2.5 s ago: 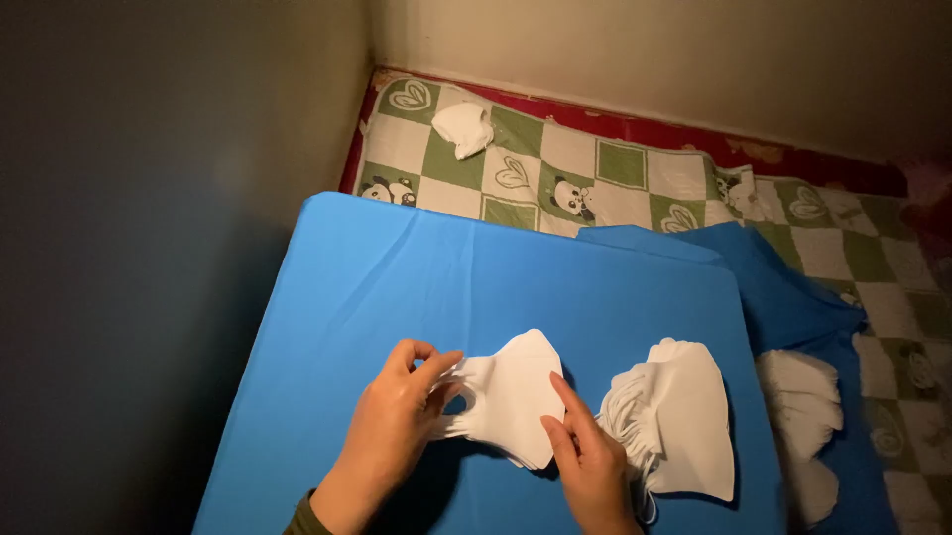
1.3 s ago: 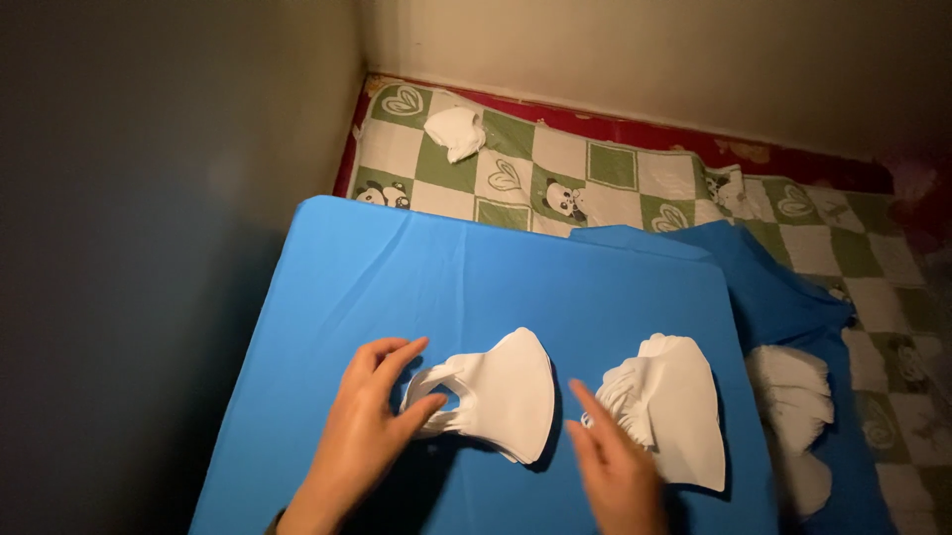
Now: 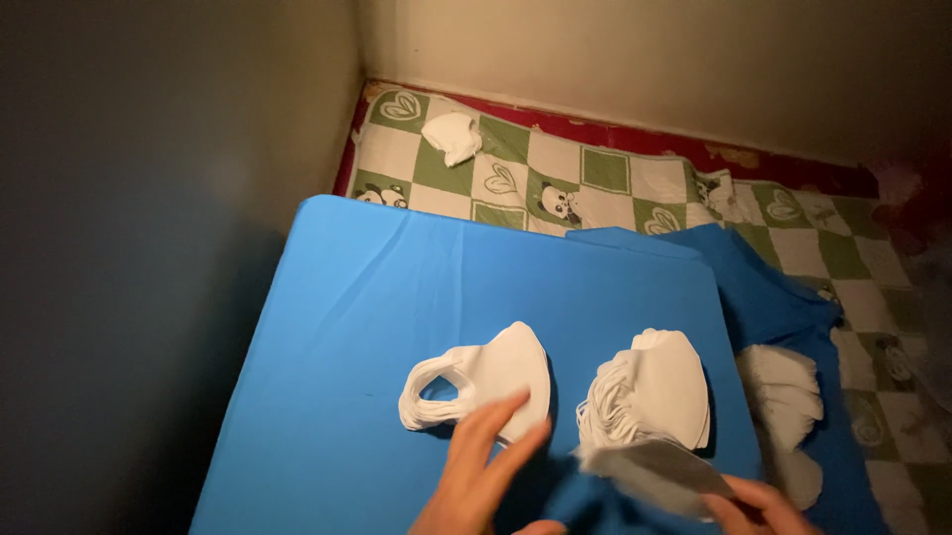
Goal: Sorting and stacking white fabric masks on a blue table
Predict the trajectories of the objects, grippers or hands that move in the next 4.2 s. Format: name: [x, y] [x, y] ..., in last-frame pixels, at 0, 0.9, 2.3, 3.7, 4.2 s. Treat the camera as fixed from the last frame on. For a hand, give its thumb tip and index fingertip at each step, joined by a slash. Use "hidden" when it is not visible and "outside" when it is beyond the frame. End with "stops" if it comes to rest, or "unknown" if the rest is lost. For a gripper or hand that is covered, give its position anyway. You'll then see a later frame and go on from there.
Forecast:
stack of white masks: [494, 380] [494, 380] [494, 394] [487, 476] [478, 475]
white fabric mask: [659, 474] [497, 388] [500, 388] hidden hidden
left hand: [572, 525]/[554, 432] [432, 370]/[444, 347] [444, 390]/[442, 354] [482, 459]/[489, 425] [488, 466]/[493, 436]
right hand: [714, 509]/[702, 477] [535, 420]/[545, 376] [530, 422]/[528, 383] [494, 488]/[544, 416] [503, 509]/[522, 423]

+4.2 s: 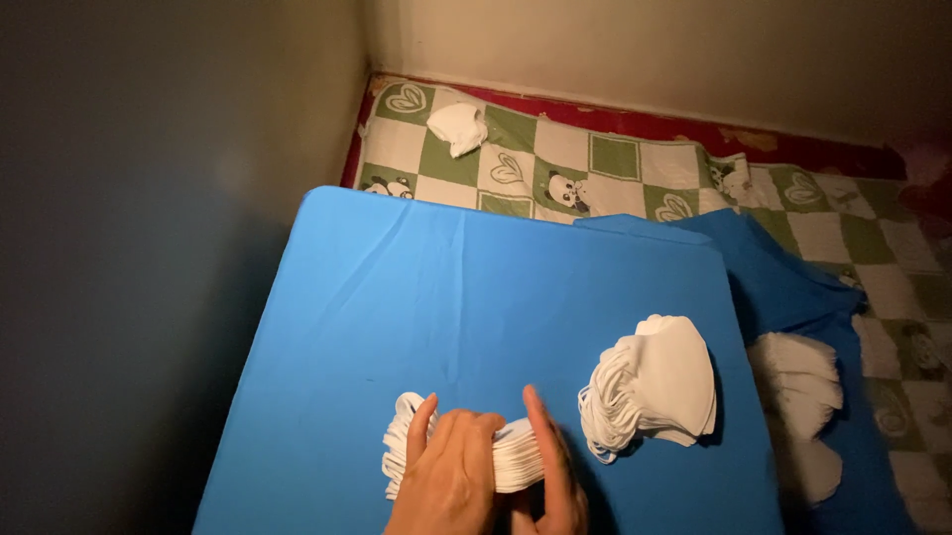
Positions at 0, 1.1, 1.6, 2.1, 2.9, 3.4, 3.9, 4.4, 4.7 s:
stack of white masks: [479, 452] [491, 454] [492, 429] [508, 429] stops
clear plastic bag: hidden hidden hidden hidden hidden hidden [871, 450] [594, 405] [573, 419]
left hand: [495, 451]/[500, 422] [423, 501]/[450, 429] [435, 449]/[433, 422] [438, 443]/[419, 413] [377, 408]/[379, 389] [375, 414]/[376, 399] [399, 414]/[404, 389] [505, 400]/[511, 359] [501, 394]/[502, 390]
right hand: [511, 495]/[529, 409] [543, 475]/[542, 424] [540, 448]/[554, 399] [840, 347]/[854, 352] outside unknown

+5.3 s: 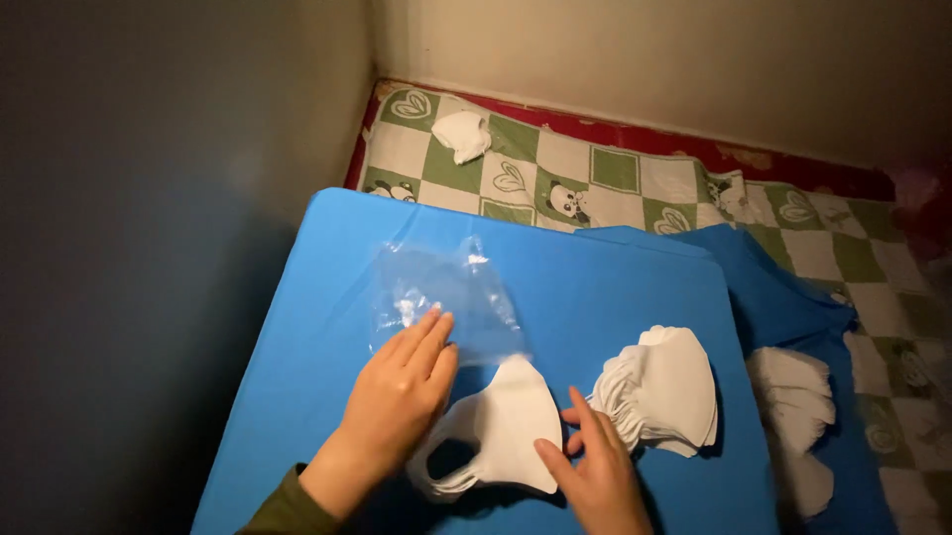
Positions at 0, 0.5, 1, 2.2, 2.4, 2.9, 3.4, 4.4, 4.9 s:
stack of white masks: [503, 432] [497, 434] [495, 443] [450, 410] [453, 408] [444, 401] [437, 396] [442, 360] [435, 318]
clear plastic bag: [443, 305] [440, 302] [439, 310] [451, 311] [448, 308] [447, 307] [442, 306] [442, 304] [435, 326]
left hand: [452, 367]/[450, 350] [422, 357]/[442, 314] [418, 353]/[434, 311] [437, 374]/[442, 341] [433, 379]/[386, 301] [430, 380]/[435, 365] [419, 364]/[429, 366] [422, 386]/[443, 360] [436, 423]/[459, 400]
right hand: [544, 449]/[575, 399] [530, 445]/[558, 397] [529, 459]/[545, 424] [492, 407]/[483, 366] [493, 406]/[484, 364] [467, 453]/[476, 364] [491, 422]/[462, 358] [492, 376]/[439, 324] [459, 345]/[426, 288]

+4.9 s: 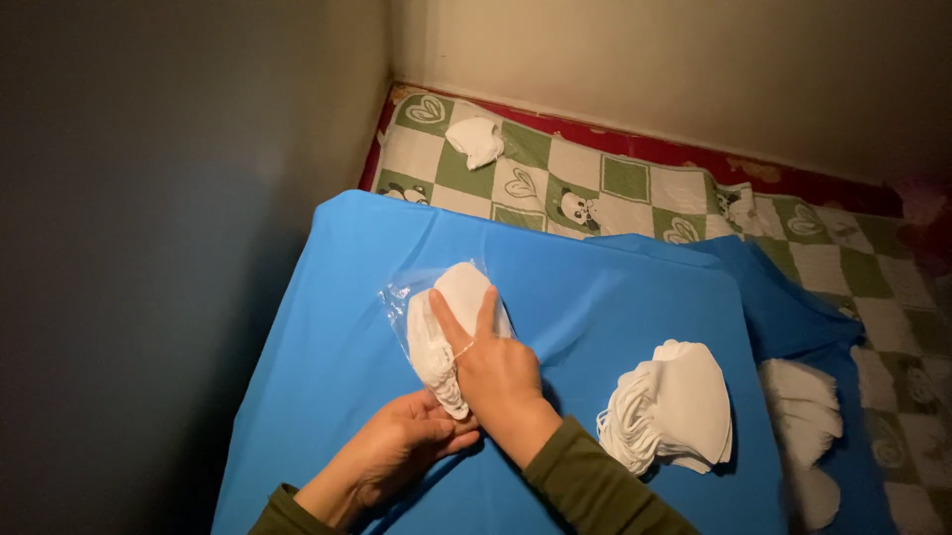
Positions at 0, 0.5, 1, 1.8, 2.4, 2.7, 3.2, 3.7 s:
stack of white masks: [454, 324] [450, 325] [450, 320] [476, 337] [480, 339] stops
clear plastic bag: [448, 330] [447, 334] [450, 332] [473, 354] [479, 355] [480, 354] [483, 346] [483, 341]
left hand: [447, 427]/[470, 405] [438, 434]/[451, 425] [425, 393]/[417, 326] [435, 416]/[442, 356] [433, 404]/[434, 388] [427, 403]/[434, 388] [444, 420]/[435, 395] [438, 374]/[416, 372]
right hand: [471, 349]/[439, 291] [474, 370]/[441, 309] [453, 443]/[449, 406] [494, 450]/[487, 404] [517, 452]/[498, 399] [547, 474]/[509, 411] [539, 413]/[528, 401] [530, 381]/[525, 390]

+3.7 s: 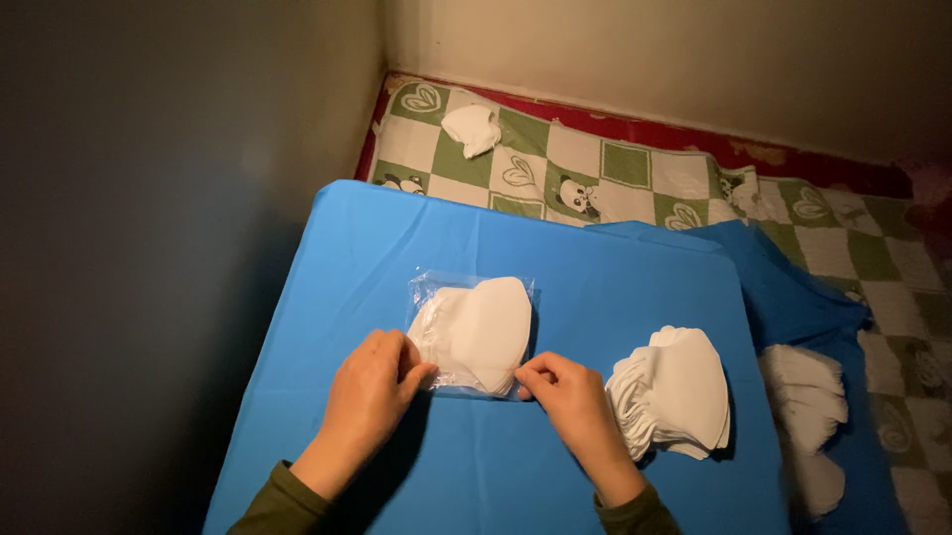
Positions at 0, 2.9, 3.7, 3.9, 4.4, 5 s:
white fabric mask: hidden [678, 367] [685, 375] [687, 379] [553, 382] [496, 354]
left hand: [429, 369]/[407, 367] [475, 475]/[486, 431] [465, 433]/[474, 404] [463, 434]/[473, 406] [508, 411]/[484, 312] [434, 342]/[438, 332]

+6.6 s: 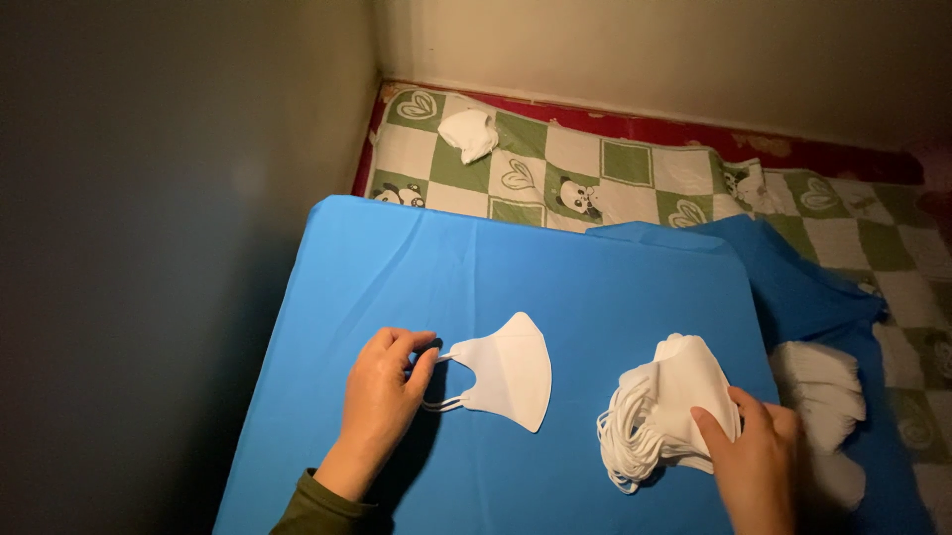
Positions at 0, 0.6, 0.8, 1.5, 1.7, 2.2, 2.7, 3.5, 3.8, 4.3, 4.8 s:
white fabric mask: [692, 392] [686, 395] [685, 392] [525, 381] [512, 376] [504, 371] [502, 374] [506, 376] [506, 376] [506, 376] hidden
white fabric mask: hidden hidden hidden [694, 402] [694, 402] [694, 402] [694, 402] [689, 399] [690, 399] [566, 403] [505, 372]
left hand: [433, 356]/[431, 342] [431, 360]/[430, 341] [434, 362]/[433, 341] [477, 392]/[478, 345] [456, 371]/[454, 338] [438, 371]/[441, 348] [434, 374]/[438, 361] [433, 366]/[429, 343] [436, 369]/[439, 351] [498, 441]/[481, 352] [425, 373]/[426, 358]
right hand: [699, 416]/[734, 397] [698, 413]/[721, 403] [700, 418]/[718, 408] [574, 409]/[564, 372] [556, 394]/[556, 356] [537, 392]/[545, 358] [538, 397]/[541, 365] [703, 417]/[736, 393] [711, 417]/[732, 402] [625, 434]/[638, 401] [546, 383]/[551, 348]

